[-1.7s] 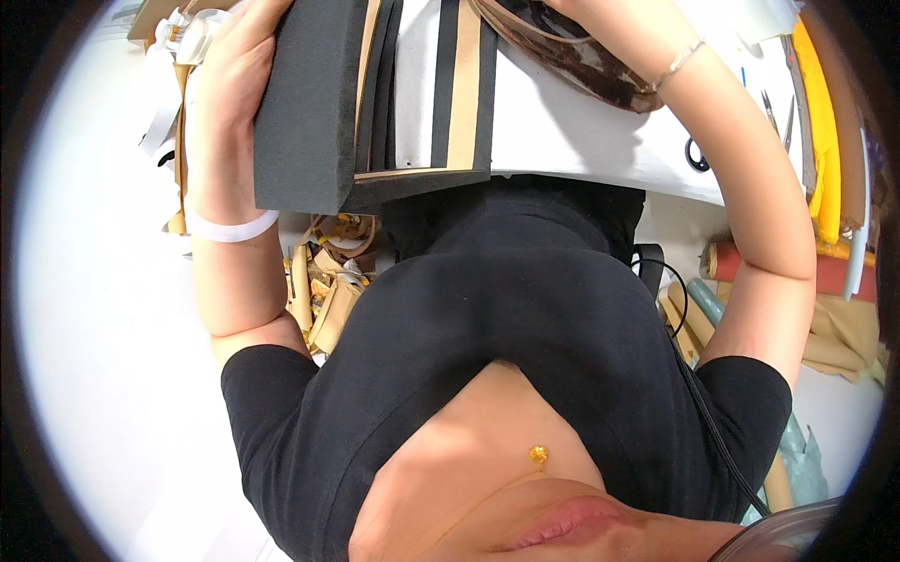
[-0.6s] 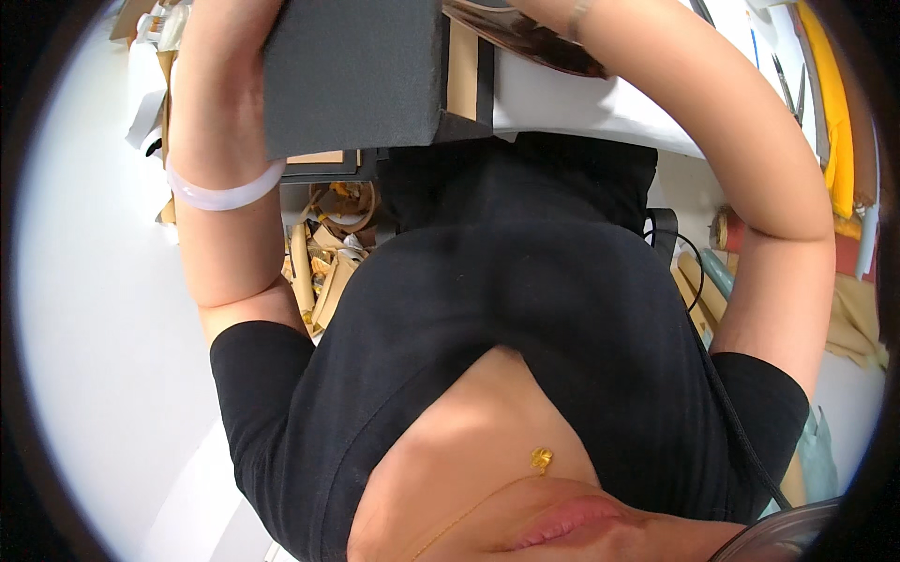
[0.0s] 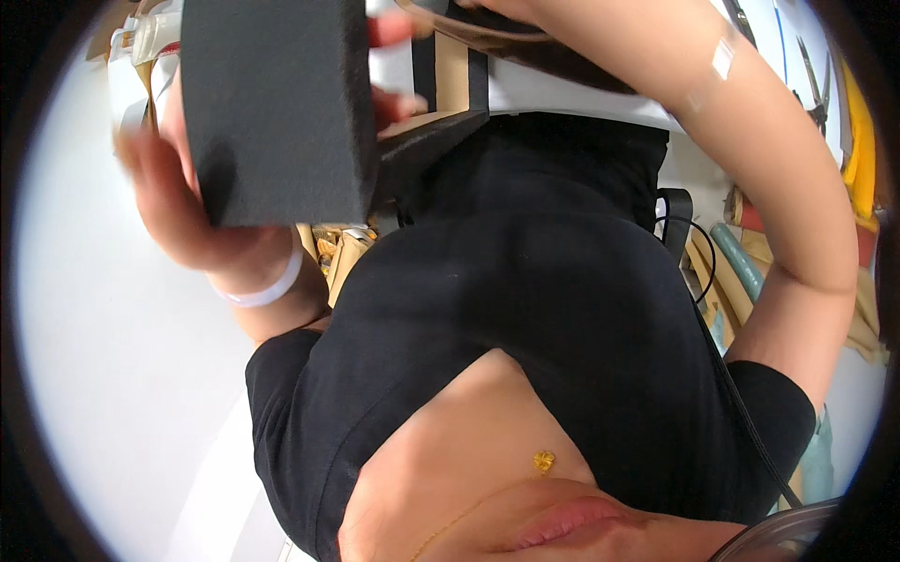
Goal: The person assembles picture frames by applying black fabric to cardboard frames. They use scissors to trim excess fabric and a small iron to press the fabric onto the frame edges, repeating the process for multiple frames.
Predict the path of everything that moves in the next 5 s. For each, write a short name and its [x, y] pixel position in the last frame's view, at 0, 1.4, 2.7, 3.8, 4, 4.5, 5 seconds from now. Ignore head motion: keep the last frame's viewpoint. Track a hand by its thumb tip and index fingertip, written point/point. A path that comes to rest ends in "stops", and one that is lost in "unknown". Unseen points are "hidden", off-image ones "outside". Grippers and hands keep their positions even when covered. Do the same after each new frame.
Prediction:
black fabric-covered cardboard frame: [309, 112] [219, 149] [259, 37] outside [152, 18] [129, 67] [130, 23]
small brown iron: [520, 45] [469, 42] outside hidden hidden hidden hidden
left hand: [113, 169]/outside [108, 256]/[253, 120] [195, 218]/[269, 60] [89, 116]/[99, 73] [80, 196]/[82, 128] [104, 242]/[102, 181] [97, 222]/[111, 131]

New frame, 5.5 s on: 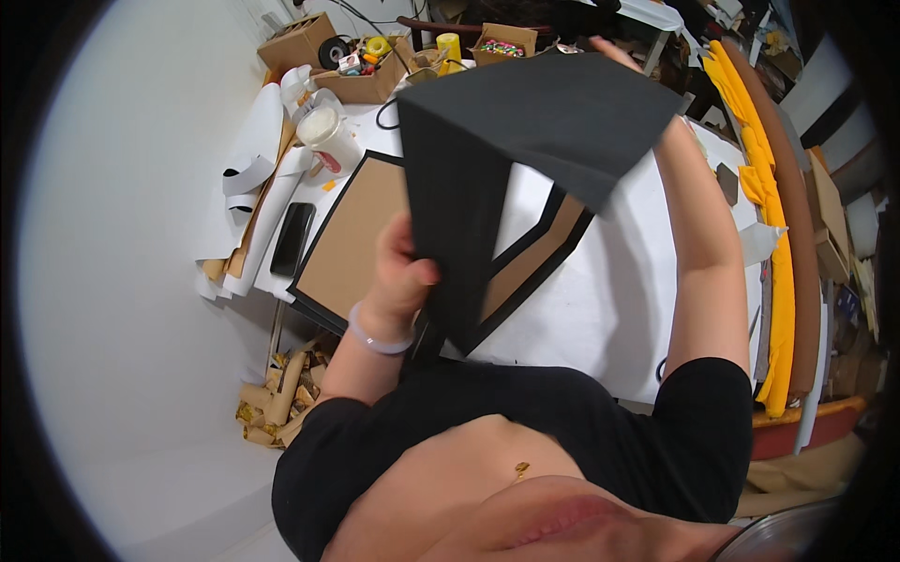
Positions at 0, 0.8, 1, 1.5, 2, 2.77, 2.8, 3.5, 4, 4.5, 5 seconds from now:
black fabric-covered cardboard frame: [506, 162] [596, 232] [599, 235] [576, 304] [574, 294] [622, 280] [624, 280] [660, 276] [672, 275] [662, 266] [660, 273]
left hand: [428, 270]/[443, 207] [472, 254]/[484, 218] [478, 258]/[486, 216] [470, 277]/[513, 247] [474, 271]/[517, 248] [513, 266]/[518, 245] [508, 268]/[520, 245] [637, 201]/[672, 180] [746, 225]/[731, 226] [730, 225]/[724, 220] [726, 256]/[729, 231]
right hand: [599, 71]/[593, 45] [676, 260]/[691, 249] [680, 273]/[698, 262] [608, 306]/[551, 296] [552, 284]/[549, 272] [532, 276]/[533, 259] [530, 275]/[531, 259] [700, 293]/[667, 247] [700, 261]/[687, 246] [693, 253]/[678, 240] [694, 253]/[679, 237]

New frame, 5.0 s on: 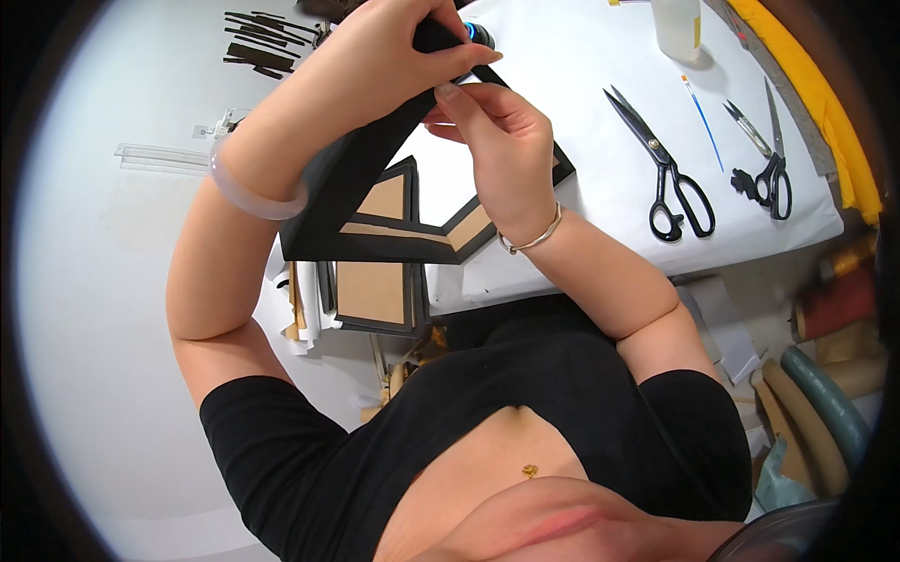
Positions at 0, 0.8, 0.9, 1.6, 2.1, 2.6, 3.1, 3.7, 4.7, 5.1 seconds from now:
black fabric-covered cardboard frame: [401, 148] [406, 168] [405, 172] [420, 158] [424, 157] [410, 151] stops
left hand: [479, 55]/[451, 37] [485, 26]/[484, 24] outside [468, 48]/[456, 6] [437, 71]/[427, 5] [383, 96]/[396, 36] [349, 125]/[375, 69] [332, 161]/[343, 91] [309, 231]/[309, 163] [327, 241]/[306, 173]
right hand: [449, 91]/[436, 92] [666, 196]/[677, 172] [665, 199]/[678, 173] [495, 88]/[491, 77] [491, 86]/[486, 79] [491, 87]/[489, 84] [490, 86]/[488, 83] [496, 85]/[495, 81] [507, 81]/[504, 79] [510, 77]/[504, 72]

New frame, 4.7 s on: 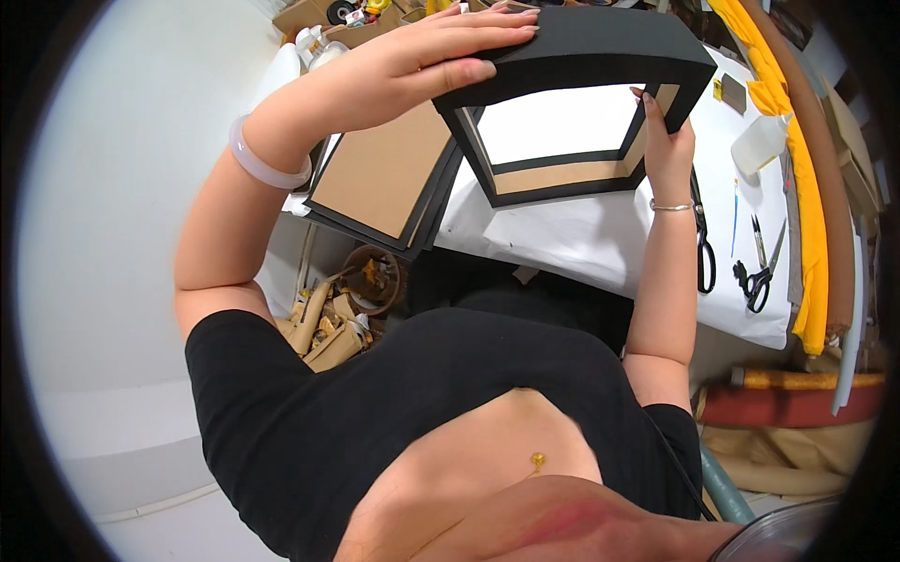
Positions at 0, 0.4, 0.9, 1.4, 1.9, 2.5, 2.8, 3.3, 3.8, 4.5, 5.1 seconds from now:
black fabric-covered cardboard frame: [570, 84] [566, 85] [567, 97] [577, 91] [597, 94] [557, 68] [557, 63] [554, 59] [555, 55] [556, 52] [568, 51]
large black tailor scissors: [702, 236] [702, 236] [702, 236] [702, 236] [715, 226] [732, 209] [691, 150] [684, 113] [674, 100] [659, 104] [664, 104]
left hand: [484, 79]/[528, 26] [471, 104]/[520, 30] [469, 105]/[526, 50] [608, 51]/[637, 19] [599, 28]/[632, 8] [568, 2]/outside outside outside outside outside [584, 9]/outside
right hand: [647, 99]/[639, 94] [654, 99]/[646, 90] [647, 102]/[640, 91] [697, 253]/[708, 239] [689, 262]/[709, 252] [705, 271]/[691, 262] [669, 231]/[657, 206] [662, 187]/[658, 170] [649, 173]/[651, 157] [628, 173]/[641, 161] [639, 187]/[643, 160]

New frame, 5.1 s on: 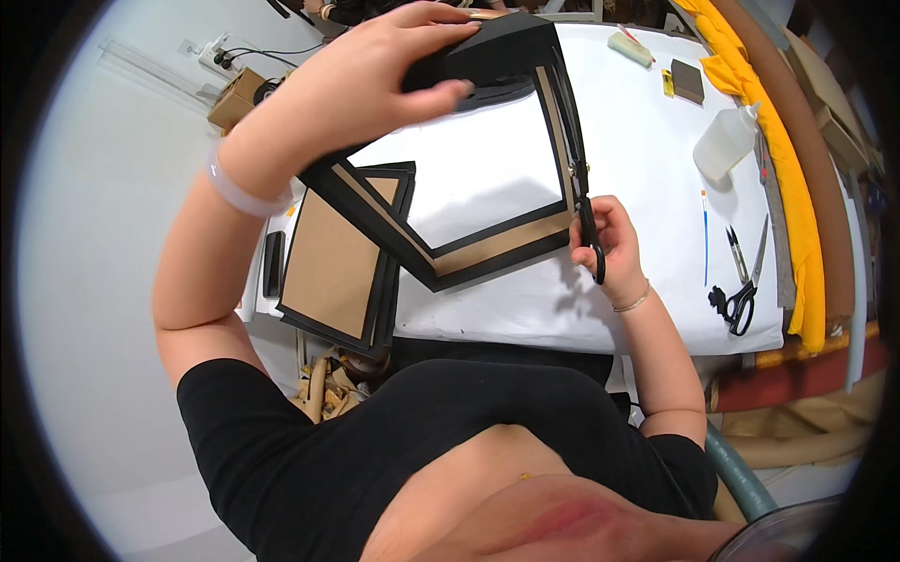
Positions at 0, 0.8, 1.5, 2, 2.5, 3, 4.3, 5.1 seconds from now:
black fabric-covered cardboard frame: [450, 143] [474, 152] stops
large black tailor scissors: [579, 176] [583, 184] [596, 220] [588, 202] [590, 203] [595, 213] [602, 215] [597, 210]
left hand: [458, 79]/[487, 26] [490, 83]/[520, 23] [499, 88]/[536, 33] [497, 89]/[539, 35] [493, 101]/[512, 26] [493, 105]/[511, 33] stops
right hand: [574, 261]/[583, 214] [589, 270]/[583, 223] [601, 303]/[600, 260] [593, 289]/[593, 244] [584, 285]/[596, 249] [599, 294]/[601, 254] [604, 298]/[605, 257] [587, 288]/[602, 254]

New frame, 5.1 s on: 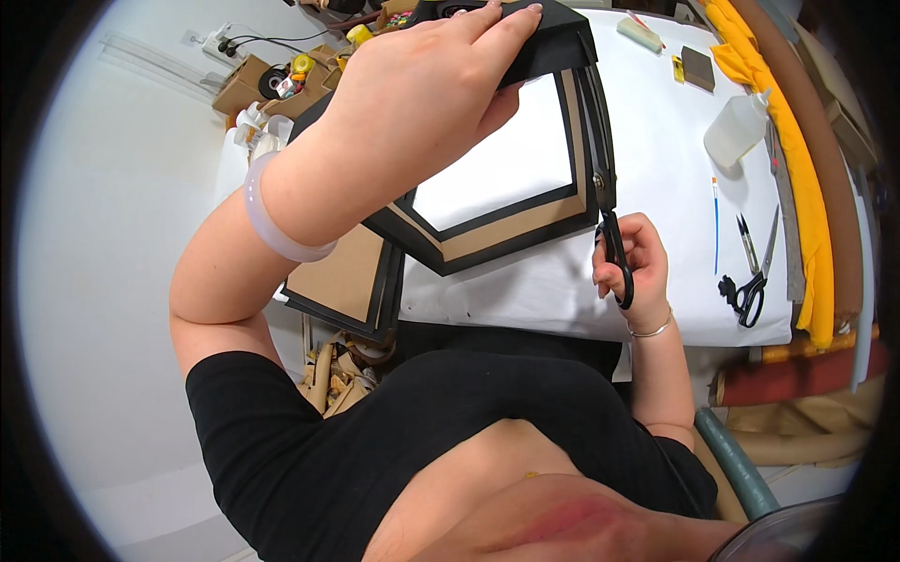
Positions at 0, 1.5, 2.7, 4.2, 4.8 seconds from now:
black fabric-covered cardboard frame: [478, 135] [417, 200] hidden [407, 199] [408, 206]
large black tailor scissors: [605, 191] [474, 253] [425, 230] [445, 262] [467, 244]
left hand: [499, 87]/[518, 11] [327, 215]/[321, 119] unknown
right hand: [594, 272]/[610, 237] [463, 340]/[497, 284] [406, 292]/[441, 261] [424, 325]/[463, 277] [451, 297]/[490, 263]

